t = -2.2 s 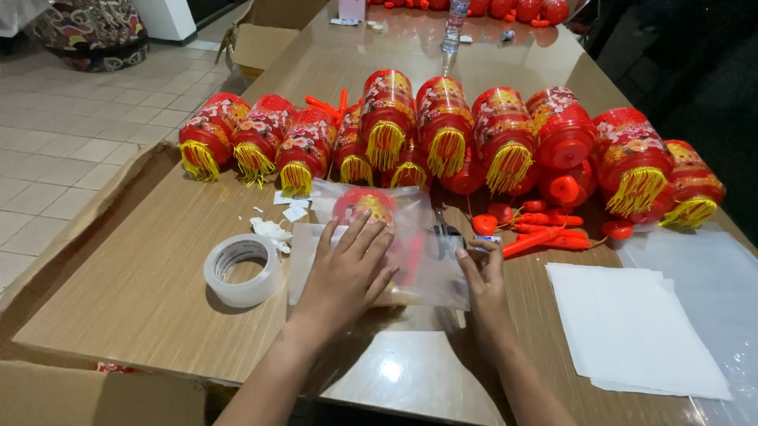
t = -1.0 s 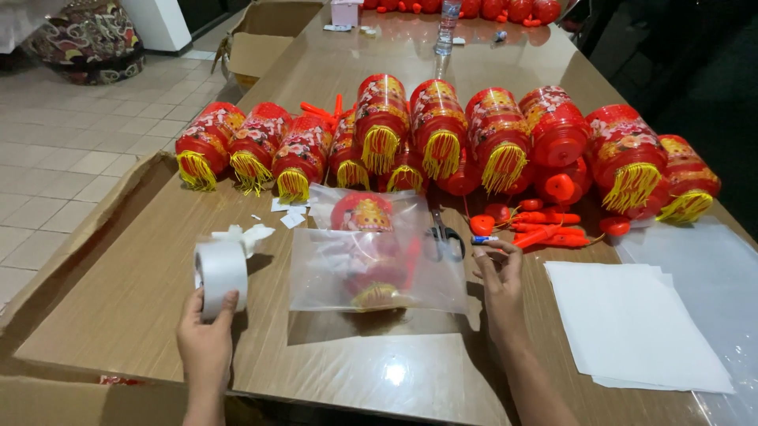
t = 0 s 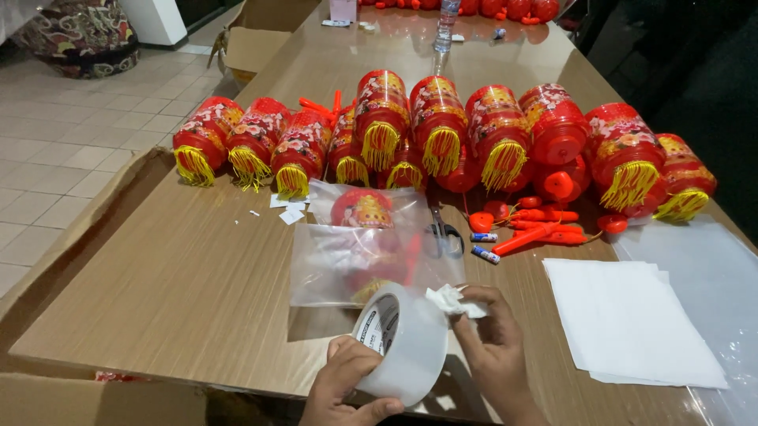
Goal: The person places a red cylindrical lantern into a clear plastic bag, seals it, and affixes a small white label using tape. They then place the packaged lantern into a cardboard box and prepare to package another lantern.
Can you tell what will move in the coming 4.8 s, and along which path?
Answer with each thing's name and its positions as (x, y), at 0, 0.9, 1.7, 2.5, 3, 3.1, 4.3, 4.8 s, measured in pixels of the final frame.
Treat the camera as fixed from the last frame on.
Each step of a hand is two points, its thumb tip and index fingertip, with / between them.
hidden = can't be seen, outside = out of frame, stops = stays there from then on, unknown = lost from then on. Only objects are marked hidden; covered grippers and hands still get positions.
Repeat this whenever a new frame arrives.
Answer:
roll of clear tape: (400, 343) (442, 371) (437, 375) (425, 385) (425, 381) (418, 380) (415, 370) (415, 371)
crumpled white tissue: (454, 302) (503, 211) (485, 230) stops
left hand: (400, 409)/(391, 375) (430, 404)/(430, 382) (406, 395)/(403, 397) (435, 388)/(434, 341) (429, 344)/(423, 349) (418, 331)/(403, 354) (422, 327)/(429, 323) (432, 332)/(433, 333)
right hand: (456, 316)/(458, 300) (509, 219)/(510, 205) (481, 346)/(482, 345) (449, 393)/(439, 387) (446, 386)/(435, 372) (437, 396)/(424, 373) (434, 385)/(422, 365) (402, 410)/(407, 354)

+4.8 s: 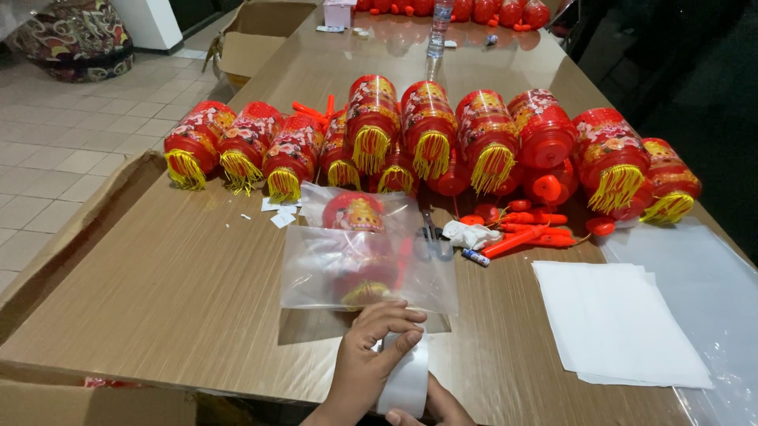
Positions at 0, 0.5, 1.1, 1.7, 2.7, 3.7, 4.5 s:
roll of clear tape: (403, 373) (411, 360) (409, 351) (410, 353) (415, 362) (413, 363) (411, 358)
black-handled scissors: (432, 237) (432, 237) (432, 237) (432, 237) (432, 237) (461, 260) (498, 313)
left hand: (419, 333)/(420, 335) (426, 345)/(427, 346) (428, 386)/(437, 377) (431, 376)/(435, 358) (424, 378)/(437, 349) (424, 378)/(436, 353) (405, 344)/(433, 327)
right hand: (391, 413)/(397, 357) (404, 394)/(402, 351) (414, 374)/(406, 352) (441, 353)/(426, 357) (476, 247)/(470, 249) (462, 284)/(486, 299) (520, 344)/(534, 332)

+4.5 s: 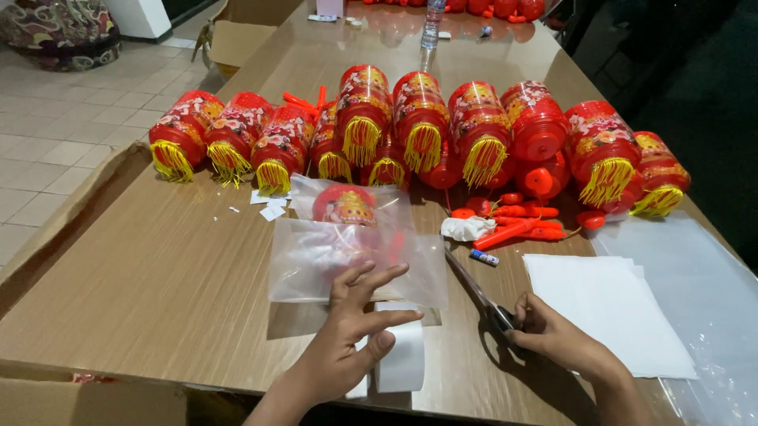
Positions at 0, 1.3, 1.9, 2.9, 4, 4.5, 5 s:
roll of clear tape: (398, 348) (397, 350) (394, 350) (393, 352) (393, 348) (316, 352) (208, 298)
black-handled scissors: (487, 304) (524, 315) (510, 322) (474, 308) (508, 307) (533, 301) (537, 303)
left hand: (391, 334)/(420, 318) (378, 295)/(416, 306) (357, 296)/(415, 301) (357, 313)/(416, 307) (401, 397)/(362, 289) (328, 405)/(275, 304) (239, 298)/(199, 218)
right hand: (509, 335)/(523, 323) (511, 366)/(532, 306) (524, 361)/(518, 310) (492, 342)/(483, 295) (508, 337)/(510, 294) (545, 327)/(550, 308) (538, 318)/(552, 319)

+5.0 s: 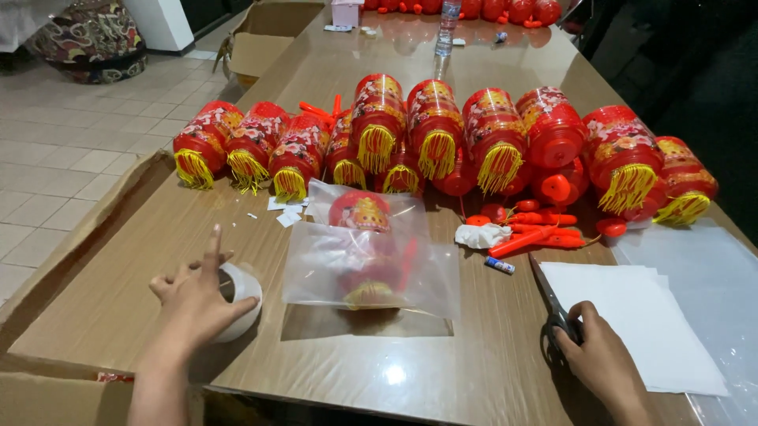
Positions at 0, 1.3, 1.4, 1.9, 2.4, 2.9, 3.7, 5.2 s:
roll of clear tape: (227, 302) (227, 285) stops
strip of clear tape: hidden (409, 262) (412, 268) (407, 267) (418, 264) (388, 230) (366, 237) (366, 209)
left hand: (257, 302)/(220, 224) (388, 357)/(393, 265) (390, 364)/(402, 273) (412, 371)/(398, 277) (352, 320)/(347, 262) (373, 245)/(357, 223) (355, 246)/(348, 246) (350, 257)/(354, 252)
right hand: (556, 328)/(570, 328) (447, 291)/(437, 269) (435, 284)/(424, 261) (406, 293)/(404, 288) (439, 285)/(435, 277) (385, 249)/(399, 193) (364, 255)/(371, 197) (367, 205)/(366, 195)

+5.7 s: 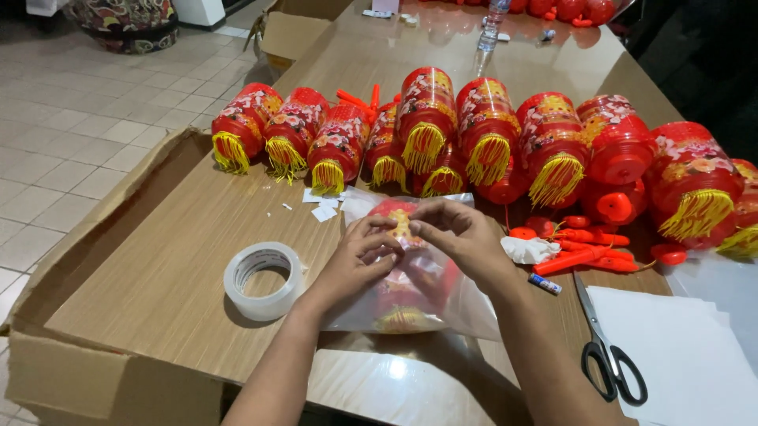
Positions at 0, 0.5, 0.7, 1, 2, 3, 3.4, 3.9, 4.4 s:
red lantern in clear plastic bag: (404, 266) (404, 265) (403, 266) (403, 266) (404, 267) (402, 265) (404, 266) (433, 303) (467, 305)
strip of clear tape: (405, 227) (400, 241) (399, 241) (396, 244) (395, 243) hidden hidden hidden hidden
left hand: (396, 265)/(402, 256) (396, 260)/(393, 243) (396, 259)/(392, 241) (396, 259)/(391, 240) (396, 263)/(393, 234) (408, 282)/(393, 227) (407, 284)/(391, 229) (437, 335)/(424, 280) (381, 186)/(377, 175)
right hand: (406, 227)/(406, 214) (404, 245)/(401, 230) (402, 248)/(399, 232) (400, 258)/(395, 239) (404, 253)/(402, 241) (405, 240)/(415, 215) (408, 228)/(412, 217) (500, 253)/(503, 248) (527, 261)/(544, 245)

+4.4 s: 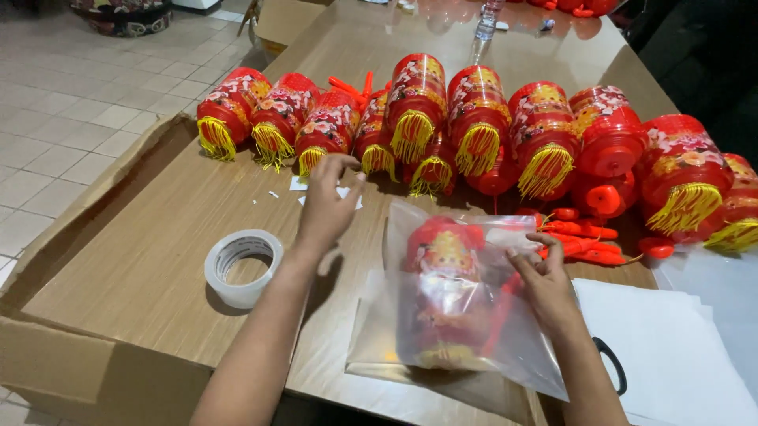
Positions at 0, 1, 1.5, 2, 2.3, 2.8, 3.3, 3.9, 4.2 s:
red lantern in clear plastic bag: (449, 296) (430, 292) stops
left hand: (363, 174)/(360, 164) (331, 194)/(335, 184) (305, 170)/(308, 174) (301, 190)/(292, 155) (309, 182)/(290, 146) (337, 156)/(292, 132) (342, 172)/(293, 150) (327, 178)/(293, 156) (335, 186)/(293, 163)
right hand: (510, 252)/(528, 236) (496, 257)/(504, 242) (498, 258)/(504, 243) (496, 260)/(504, 243) (497, 261)/(503, 243) (495, 259)/(503, 243) (491, 262)/(498, 244) stops

